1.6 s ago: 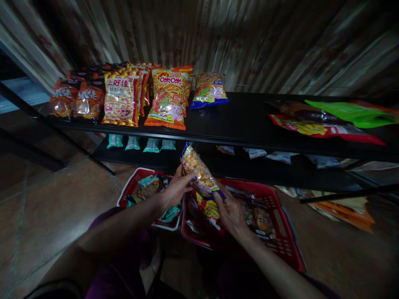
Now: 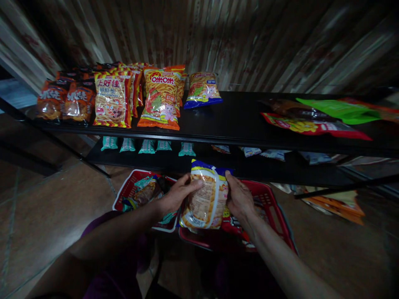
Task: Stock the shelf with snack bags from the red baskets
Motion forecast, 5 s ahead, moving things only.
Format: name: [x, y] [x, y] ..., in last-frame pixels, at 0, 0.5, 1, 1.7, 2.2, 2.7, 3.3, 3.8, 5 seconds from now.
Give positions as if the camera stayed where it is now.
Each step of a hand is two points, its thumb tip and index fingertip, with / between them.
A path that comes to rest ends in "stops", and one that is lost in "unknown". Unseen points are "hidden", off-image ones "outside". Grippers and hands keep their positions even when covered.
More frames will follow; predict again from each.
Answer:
yellow snack bag with blue edges: [205, 197] [205, 198] [201, 194] [193, 182] [191, 183] [190, 186] [190, 186] [187, 178] [197, 181]
left hand: [202, 183]/[203, 177] [193, 172]/[195, 177] [182, 166]/[185, 171] [169, 163]/[174, 163] unknown
right hand: [223, 172]/[224, 178] [223, 173]/[223, 177] [223, 181]/[219, 182] [206, 198]/[203, 194] [199, 208]/[202, 203] [200, 208]/[200, 197] [200, 203]/[200, 189] [205, 198]/[204, 195] [218, 193]/[225, 200]

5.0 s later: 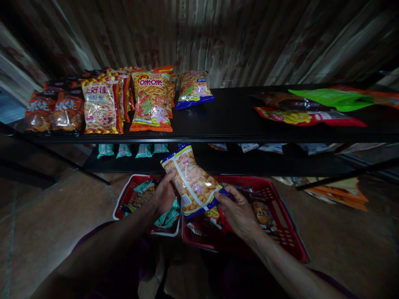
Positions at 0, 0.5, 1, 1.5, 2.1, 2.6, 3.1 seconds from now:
yellow snack bag with blue edges: [193, 182] [195, 186] [192, 190] [193, 192] [198, 192] [194, 194] [193, 190]
left hand: [175, 170]/[182, 168] [169, 166]/[168, 161] [175, 167]/[173, 168] [175, 164]/[174, 168] [175, 171]/[177, 170] stops
right hand: [215, 193]/[223, 199] [220, 193]/[229, 198] [216, 198]/[224, 202] [218, 193]/[226, 197] [226, 189]/[230, 188] [217, 190]/[218, 174] [204, 217]/[200, 183]

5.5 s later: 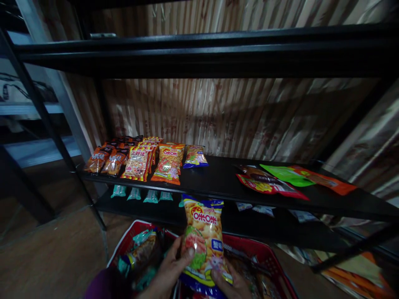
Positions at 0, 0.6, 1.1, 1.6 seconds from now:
yellow snack bag with blue edges: [203, 241] [205, 221] [201, 159] [197, 159]
left hand: [191, 248]/[188, 234] [198, 248]/[197, 224] [199, 173]/[189, 162] [193, 169]/[188, 160]
right hand: [214, 266]/[209, 252] [223, 241]/[217, 228] [208, 168]/[208, 166] [202, 166]/[202, 164]

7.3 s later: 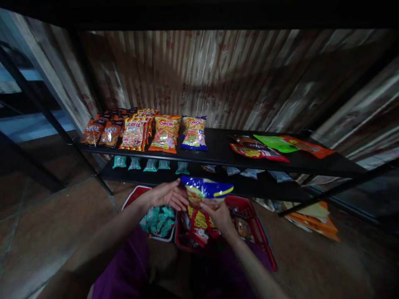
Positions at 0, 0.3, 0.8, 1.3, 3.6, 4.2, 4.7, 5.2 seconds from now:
yellow snack bag with blue edges: [205, 191] [209, 182] [202, 188] [196, 190] [190, 188] [191, 184] [197, 191] [191, 186]
left hand: [182, 181]/[188, 198] [194, 189]/[193, 185] [192, 202]/[190, 193] [194, 192]/[189, 178] [188, 188]/[184, 183] [187, 180]/[182, 180] [186, 182]/[190, 183] [184, 178]/[183, 178]
right hand: [201, 204]/[204, 193] [211, 184]/[210, 179] [213, 177]/[208, 176] [207, 181]/[204, 176] [213, 168]/[208, 172] [191, 211]/[195, 213] [198, 214]/[204, 221] [203, 205]/[207, 206]

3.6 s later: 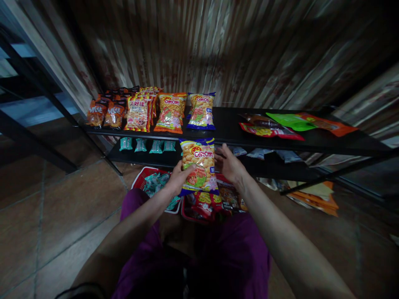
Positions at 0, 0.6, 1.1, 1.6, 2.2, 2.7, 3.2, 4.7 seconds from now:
yellow snack bag with blue edges: [198, 166] [200, 161] [205, 169] [200, 164] [205, 168] [201, 163] [200, 164] [212, 164]
left hand: [196, 166]/[192, 162] [195, 158]/[190, 159] [194, 160]/[198, 162] [192, 156]/[191, 156] [195, 159]/[196, 159] [191, 160]/[190, 158] [189, 159]/[191, 157] [199, 167]/[197, 156]
right hand: [222, 147]/[217, 150] [200, 186]/[203, 188] [207, 189]/[212, 194] [212, 180]/[216, 182] [214, 184]/[221, 189] [225, 177]/[226, 178] [219, 185]/[221, 188] [213, 197]/[210, 202]

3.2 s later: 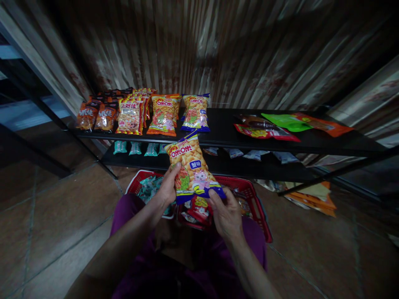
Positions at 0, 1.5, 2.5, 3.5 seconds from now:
yellow snack bag with blue edges: [192, 169] [203, 169] [192, 174] [191, 171]
left hand: [180, 164]/[183, 161] [190, 173]/[188, 160] [188, 166]/[179, 163] [186, 155]/[180, 154]
right hand: [211, 191]/[214, 195] [205, 205]/[202, 210] [205, 190]/[204, 186] [197, 194]/[202, 189]

